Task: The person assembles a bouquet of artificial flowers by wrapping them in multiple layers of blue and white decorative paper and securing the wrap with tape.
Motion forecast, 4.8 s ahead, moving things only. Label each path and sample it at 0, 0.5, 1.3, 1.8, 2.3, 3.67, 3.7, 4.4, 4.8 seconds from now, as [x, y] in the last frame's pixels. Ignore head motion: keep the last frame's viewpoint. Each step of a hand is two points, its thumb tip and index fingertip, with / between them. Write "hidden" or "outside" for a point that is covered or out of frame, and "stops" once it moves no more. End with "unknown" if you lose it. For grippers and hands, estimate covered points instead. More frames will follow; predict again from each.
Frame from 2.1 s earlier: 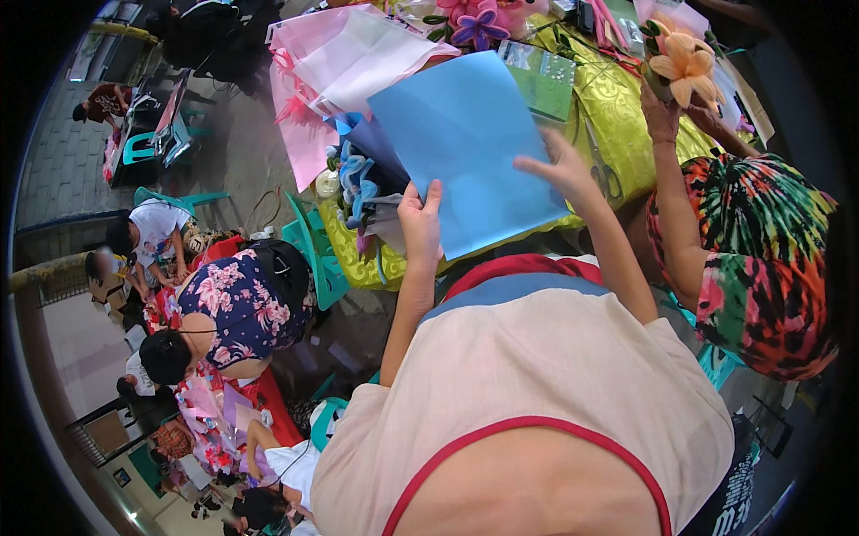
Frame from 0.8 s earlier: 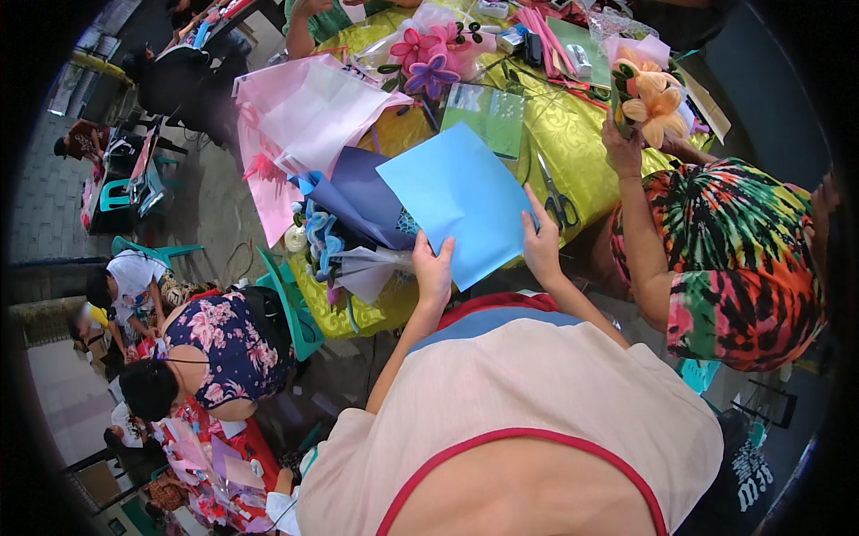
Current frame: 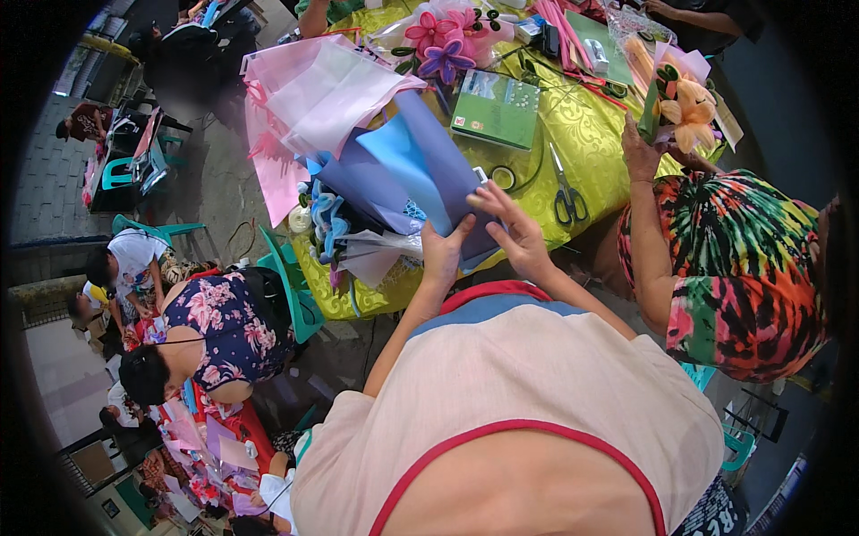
two-tone blue wrapping paper sheet: [432, 177] [463, 172] [472, 148] [481, 142] [483, 146] [452, 139] [450, 140] [430, 170] [459, 164]
blue artificial flower bouquet: [353, 212] [353, 212] [353, 212] [357, 192] [357, 197] [345, 202] [343, 201] [319, 221] [338, 208]
left hand: [471, 215]/[460, 200] [467, 228]/[455, 210] [422, 252]/[411, 242] [423, 223]/[426, 227] [419, 215]/[420, 217] [434, 233]/[429, 230] [430, 233]/[424, 231] [420, 255]/[408, 247] [437, 274]/[417, 257]
right hand: [488, 230]/[489, 185] [477, 205]/[475, 187] [475, 184]/[477, 166] [483, 176]/[484, 162] [485, 175]/[486, 163] [449, 195]/[444, 188] [446, 193]/[442, 188] [414, 254]/[399, 217] [430, 252]/[408, 224]

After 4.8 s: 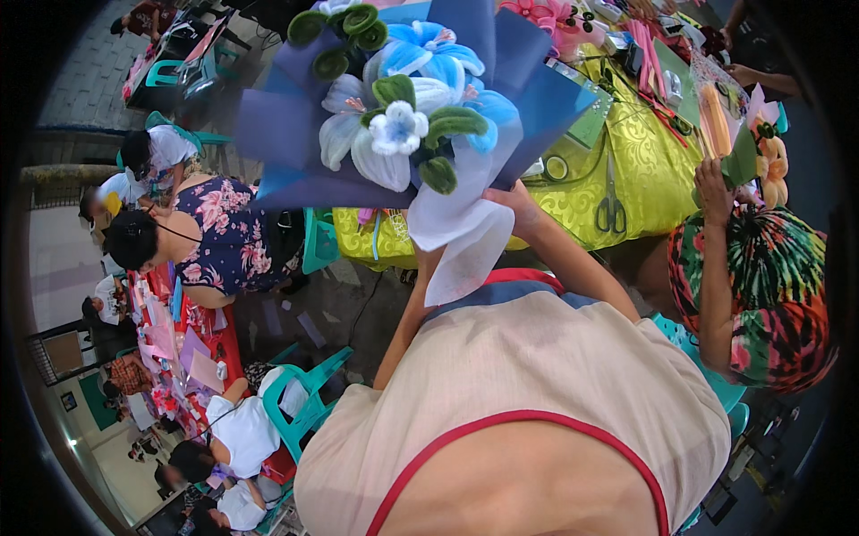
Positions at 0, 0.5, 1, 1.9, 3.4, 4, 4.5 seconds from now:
two-tone blue wrapping paper sheet: [537, 114] [536, 117] [539, 113] [500, 116] [482, 122] [491, 121] [514, 120]
blue artificial flower bouquet: [403, 110] [396, 131] [394, 131] [356, 140] [333, 153] [358, 141] [388, 131]
left hand: [478, 222]/[462, 200] [416, 234]/[406, 206] [410, 235]/[398, 205] [418, 237]/[394, 201] [401, 252]/[397, 194] [411, 233]/[397, 180] [435, 230]/[415, 188]
right hand: [483, 192]/[464, 160] [492, 179]/[466, 155] [524, 140]/[515, 117] [500, 125]/[504, 103] [549, 76]/[551, 69] [563, 92]/[563, 78] [512, 146]/[489, 115]

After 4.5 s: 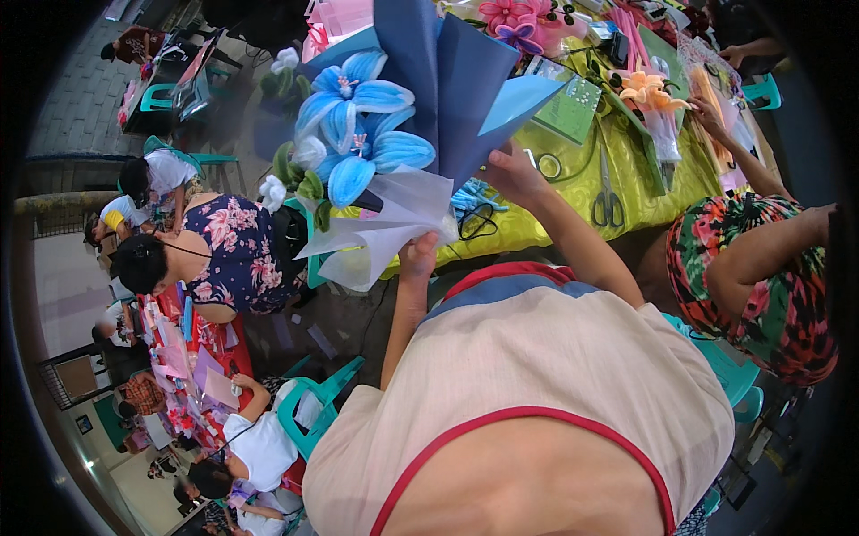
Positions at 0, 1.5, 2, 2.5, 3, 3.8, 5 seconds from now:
two-tone blue wrapping paper sheet: [497, 123] [478, 152] [492, 164] [460, 141] [430, 153] [435, 151] [432, 142]
blue artificial flower bouquet: [378, 145] [360, 135] [378, 137] [369, 165] [353, 187] [362, 181] [342, 175]
left hand: [431, 236]/[409, 198] [410, 230]/[402, 177] [433, 222]/[414, 187] [426, 218]/[419, 197] [409, 233]/[404, 213] [421, 234]/[412, 216] [398, 231]/[399, 204]
right hand: [496, 149]/[474, 120] [490, 117]/[482, 123] [510, 116]/[495, 93] [498, 176]/[500, 159] [480, 185]/[456, 165] [455, 218]/[452, 205] [449, 198]/[448, 171]

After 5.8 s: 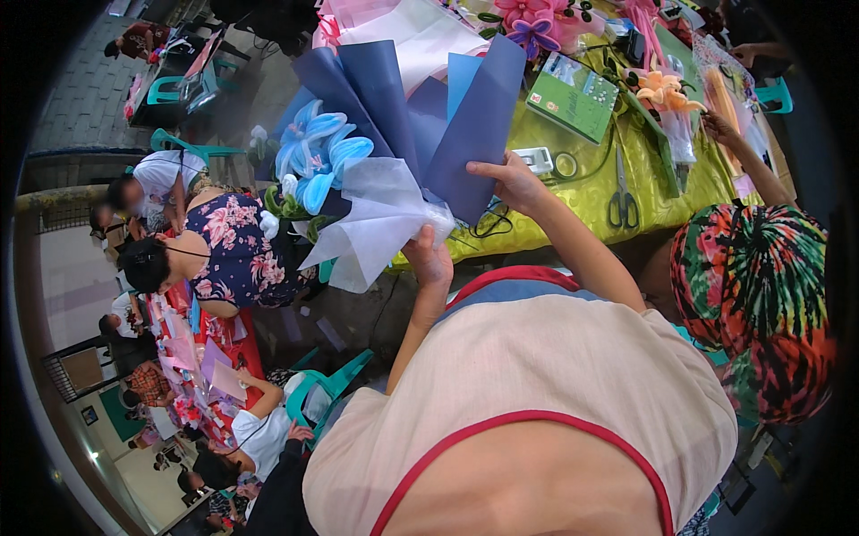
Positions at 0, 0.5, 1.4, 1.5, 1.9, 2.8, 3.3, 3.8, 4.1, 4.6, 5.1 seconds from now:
two-tone blue wrapping paper sheet: [474, 129] [489, 114] [508, 110] [509, 108] [524, 119] [523, 121] [516, 105] [517, 123] [516, 129] [534, 124] [555, 112]
blue artificial flower bouquet: [352, 161] [353, 149] [371, 144] [371, 146] [398, 124] [390, 130] [379, 140] [392, 130] [391, 132] [401, 137] [430, 118]
left hand: [428, 228]/[399, 204] [434, 223]/[402, 201] [454, 227]/[423, 197] [456, 227]/[426, 198] [460, 222]/[429, 198] [457, 218]/[434, 201] [449, 224]/[424, 206] [458, 219]/[434, 199] [447, 220]/[411, 197] [459, 223]/[442, 201] [369, 208]/[322, 189]
right hand: [471, 163]/[465, 152] [476, 146]/[471, 137] [458, 166]/[450, 149] [459, 167]/[449, 150] [459, 170]/[450, 155] [452, 222]/[443, 177] [491, 143]/[481, 133] [464, 203]/[459, 169] [451, 228]/[445, 180] [457, 223]/[451, 174] [484, 197]/[483, 152]

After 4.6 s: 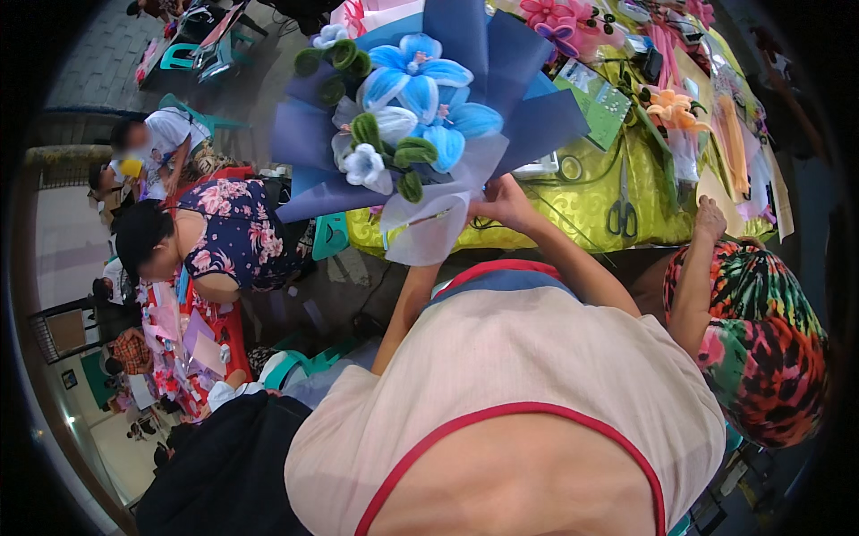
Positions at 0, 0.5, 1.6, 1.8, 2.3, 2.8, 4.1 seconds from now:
two-tone blue wrapping paper sheet: [541, 123] [562, 113] [550, 114] [551, 111] [549, 112] [569, 109] hidden
blue artificial flower bouquet: [409, 123] [440, 107] [425, 121] [418, 120] [413, 125] [436, 115] [484, 124]
left hand: [458, 213]/[443, 190] [374, 185]/[328, 164] [291, 199]/[287, 186] [384, 200]/[379, 184] [425, 198]/[444, 180] [352, 201]/[376, 175] [345, 170]/[374, 143]
right hand: [458, 211]/[456, 163] [486, 188]/[488, 146] [480, 198]/[483, 153] [481, 206]/[478, 166] [480, 213]/[477, 168] [504, 203]/[500, 161] [517, 179]/[501, 156]

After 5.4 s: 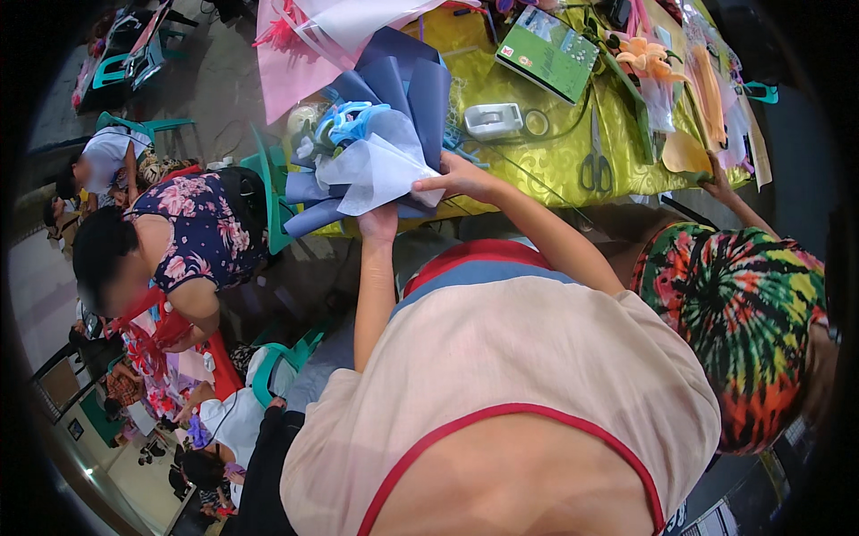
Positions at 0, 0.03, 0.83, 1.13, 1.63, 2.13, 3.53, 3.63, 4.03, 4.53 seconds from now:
left hand: [355, 184]/[367, 163] [356, 185]/[368, 165] [398, 232]/[402, 236] [500, 128]/[497, 107] [509, 121]/[500, 113] [519, 121]/[503, 113] [514, 119]/[503, 116] [514, 118]/[502, 115] [517, 104]/[511, 106] [508, 104]/[510, 106]
right hand: [419, 184]/[415, 161] [419, 183]/[416, 159] [510, 111]/[511, 111] [507, 108]/[511, 104] [513, 117]/[518, 113] [519, 112]/[529, 115] [532, 109]/[540, 110] [543, 109]/[553, 111] [541, 104]/[541, 107] [520, 119]/[529, 108]

